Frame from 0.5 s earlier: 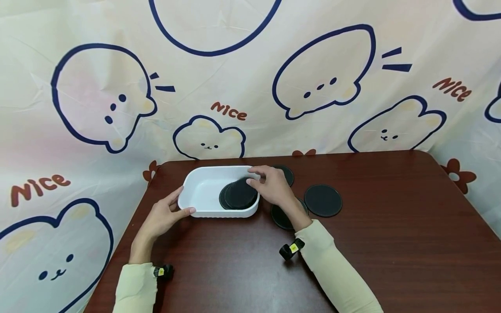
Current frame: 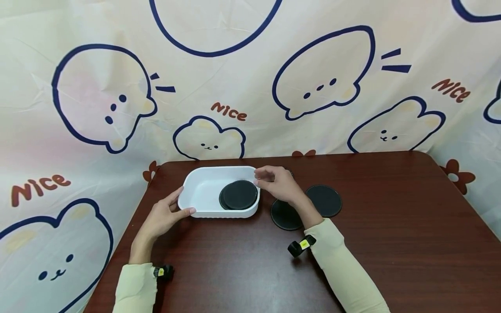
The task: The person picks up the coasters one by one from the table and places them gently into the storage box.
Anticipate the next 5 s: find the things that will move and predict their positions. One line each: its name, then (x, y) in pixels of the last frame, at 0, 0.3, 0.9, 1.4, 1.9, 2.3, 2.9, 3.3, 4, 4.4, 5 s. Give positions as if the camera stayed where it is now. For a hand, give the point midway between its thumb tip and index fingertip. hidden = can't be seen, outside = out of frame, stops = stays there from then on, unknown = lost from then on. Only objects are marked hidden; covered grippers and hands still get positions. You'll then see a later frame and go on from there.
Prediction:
round black coaster: (323, 201) (323, 201) (323, 201) (323, 201) (323, 201) (323, 201) (322, 201) (325, 201) (328, 195) (325, 188) (320, 185)
right hand: (250, 177) (256, 177) (283, 177) (307, 179) (324, 178) (325, 180) (318, 196) (322, 193) (329, 188) (329, 182) (328, 178)

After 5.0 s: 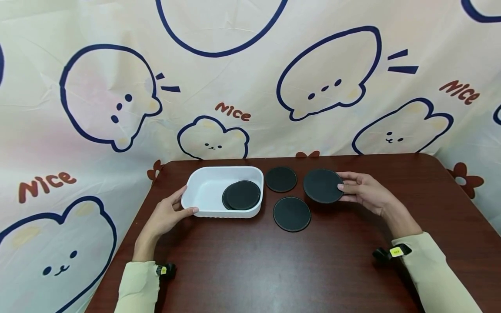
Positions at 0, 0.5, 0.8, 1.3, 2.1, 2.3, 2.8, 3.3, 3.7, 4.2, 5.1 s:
round black coaster: (323, 186) (319, 184) (304, 180) (284, 177) (243, 180) (236, 181) (237, 183) (239, 186) (240, 189) (244, 192) (243, 194)
right hand: (332, 179) (326, 177) (312, 173) (292, 171) (251, 173) (245, 174) (244, 175) (245, 177) (242, 179) (242, 179) (254, 176)

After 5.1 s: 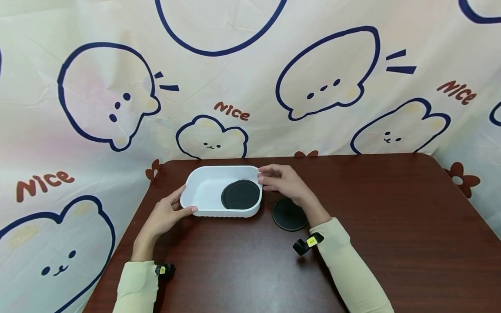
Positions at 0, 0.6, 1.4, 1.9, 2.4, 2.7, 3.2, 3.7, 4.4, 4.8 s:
round black coaster: (290, 214) (290, 214) (290, 214) (290, 214) (290, 214) (290, 214) (293, 214) (295, 201) (292, 191) (292, 190)
right hand: (253, 175) (271, 174) (294, 180) (296, 185) (287, 198) (289, 205) (291, 205) (296, 194) (299, 183) (299, 183)

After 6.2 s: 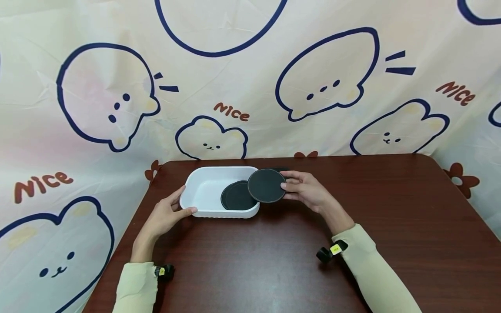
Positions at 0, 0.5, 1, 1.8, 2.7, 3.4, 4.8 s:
round black coaster: (267, 185) (253, 187) (241, 186) (242, 186) (241, 195) stops
right hand: (276, 179) (261, 179) (251, 178) (249, 177) (252, 175) (259, 173) (283, 164)

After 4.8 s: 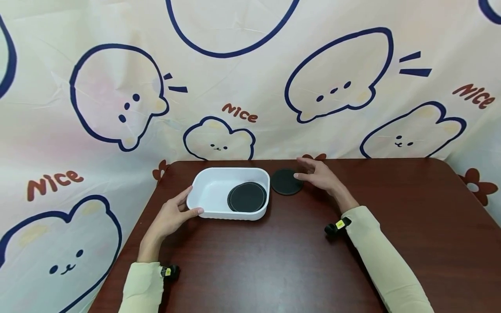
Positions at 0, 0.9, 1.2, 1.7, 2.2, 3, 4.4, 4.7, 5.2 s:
round black coaster: (287, 182) (286, 181) (287, 184) (292, 183) (296, 184) (309, 187) (317, 187) (313, 186) (298, 181)
right hand: (291, 166) (282, 173) (282, 177) (290, 174) (297, 174) (314, 179) (323, 178) (318, 177) (303, 172)

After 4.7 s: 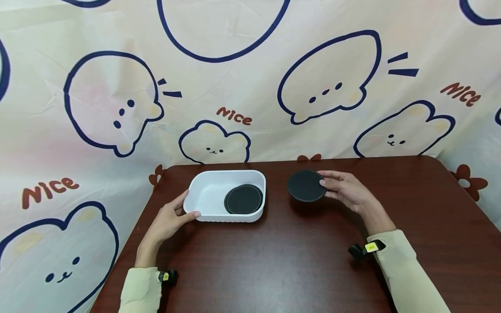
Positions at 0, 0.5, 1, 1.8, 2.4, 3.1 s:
round black coaster: (307, 186) (292, 181) (273, 184) (254, 186) (244, 190) (245, 198)
right hand: (313, 177) (298, 173) (281, 175) (260, 177) (250, 179) (245, 179)

